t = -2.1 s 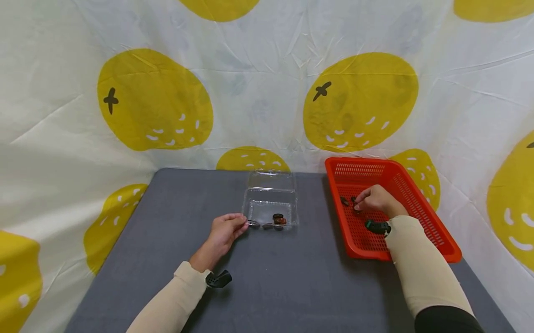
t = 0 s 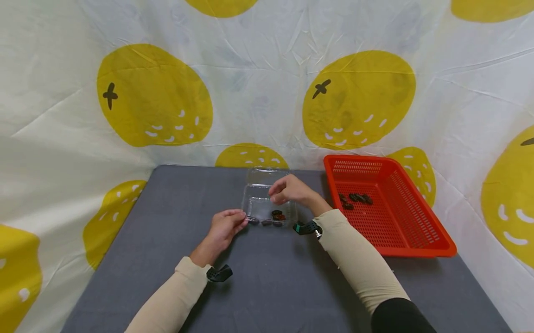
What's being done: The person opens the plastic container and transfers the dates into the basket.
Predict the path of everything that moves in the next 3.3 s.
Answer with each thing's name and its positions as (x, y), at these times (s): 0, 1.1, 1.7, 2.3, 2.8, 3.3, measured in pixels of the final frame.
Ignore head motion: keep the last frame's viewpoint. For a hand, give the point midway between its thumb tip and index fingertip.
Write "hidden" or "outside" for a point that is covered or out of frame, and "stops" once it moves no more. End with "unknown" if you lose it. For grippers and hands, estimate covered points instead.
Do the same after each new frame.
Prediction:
dark date: (254, 221) hidden (251, 215) (258, 207) (275, 197) (301, 187)
right hand: (275, 198) (257, 219) (257, 216) (263, 207) (280, 197) (307, 187)

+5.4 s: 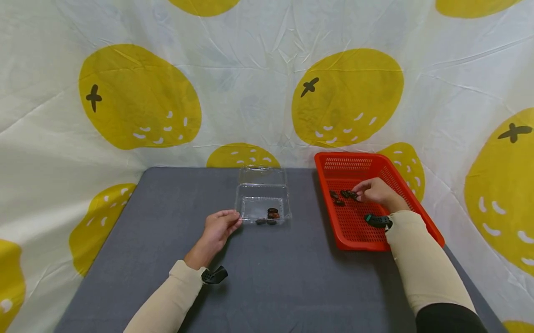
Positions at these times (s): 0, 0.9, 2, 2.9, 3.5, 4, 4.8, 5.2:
dark date: (356, 196) (353, 202) hidden (351, 207) stops
dark date: (260, 221) (260, 221) (260, 221) (260, 221) (262, 220) (261, 219) (257, 211) (264, 202)
right hand: (363, 196) (362, 200) (328, 177) (276, 200) (267, 219) (266, 221) (263, 211) (269, 201)

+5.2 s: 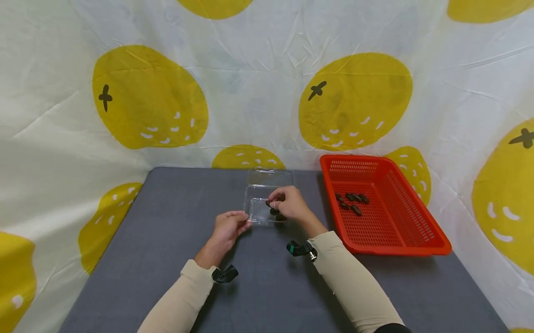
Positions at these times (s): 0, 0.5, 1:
dark date: (270, 203) (290, 190) (310, 182)
right hand: (275, 203) (296, 189) (317, 181)

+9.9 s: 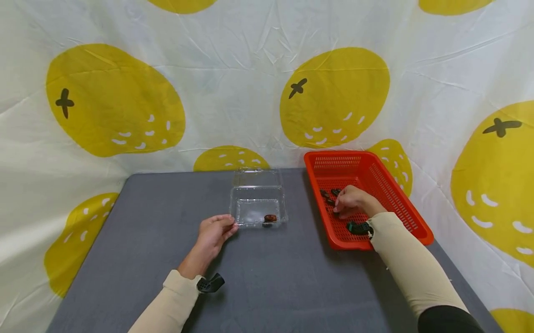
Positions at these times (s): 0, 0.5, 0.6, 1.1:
right hand: (341, 210) (337, 198) (333, 195) (313, 187)

